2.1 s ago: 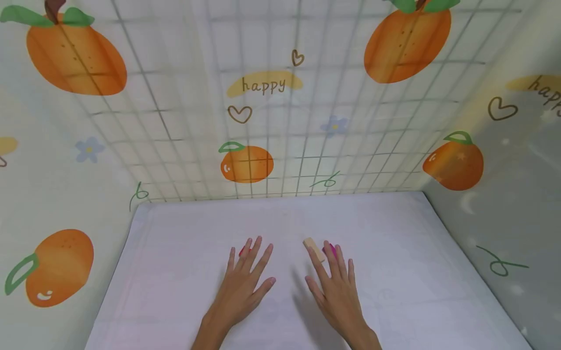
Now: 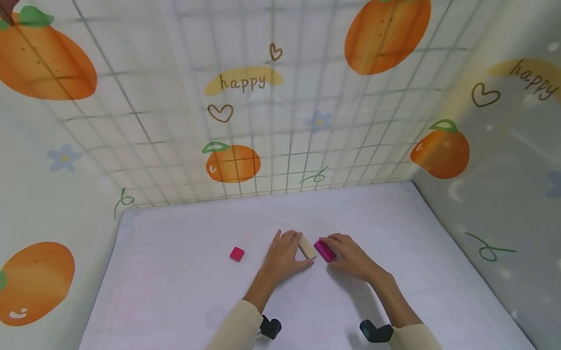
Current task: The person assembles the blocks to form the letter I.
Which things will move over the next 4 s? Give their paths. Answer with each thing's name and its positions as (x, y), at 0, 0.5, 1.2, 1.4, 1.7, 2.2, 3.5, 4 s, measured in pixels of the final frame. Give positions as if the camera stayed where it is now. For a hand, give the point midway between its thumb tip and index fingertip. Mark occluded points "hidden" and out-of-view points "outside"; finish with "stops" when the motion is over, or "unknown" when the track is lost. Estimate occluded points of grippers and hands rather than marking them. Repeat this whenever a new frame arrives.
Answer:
natural wooden block: (307, 248) (306, 248) (298, 252) (294, 255) (288, 258) (281, 264) (276, 269) (275, 269)
magenta rectangular block: (325, 251) (325, 252) (322, 255) (318, 257) (312, 261) (300, 270) (289, 291) (283, 299)
left hand: (323, 243) (323, 243) (315, 246) (312, 249) (306, 253) (299, 259) (295, 265) (293, 264)
right hand: (340, 248) (339, 248) (337, 252) (334, 254) (328, 257) (316, 265) (304, 286) (300, 292)

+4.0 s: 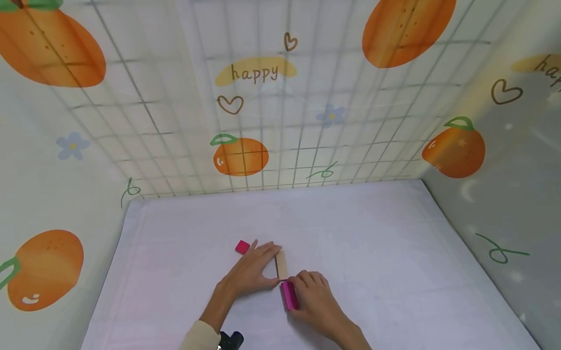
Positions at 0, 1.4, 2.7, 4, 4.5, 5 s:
left hand: (299, 260) (288, 254) (288, 262) (284, 259) (260, 243) (260, 244)
right hand: (305, 289) (310, 278) (306, 291) (304, 287) stops

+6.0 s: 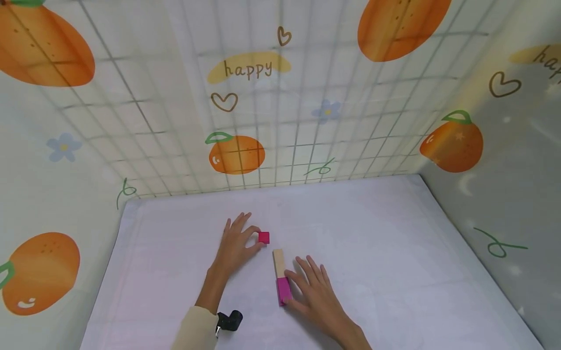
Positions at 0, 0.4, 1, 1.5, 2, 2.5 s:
small red cube: (264, 237) (271, 239) (275, 239) stops
left hand: (279, 236) (285, 236) (290, 237) stops

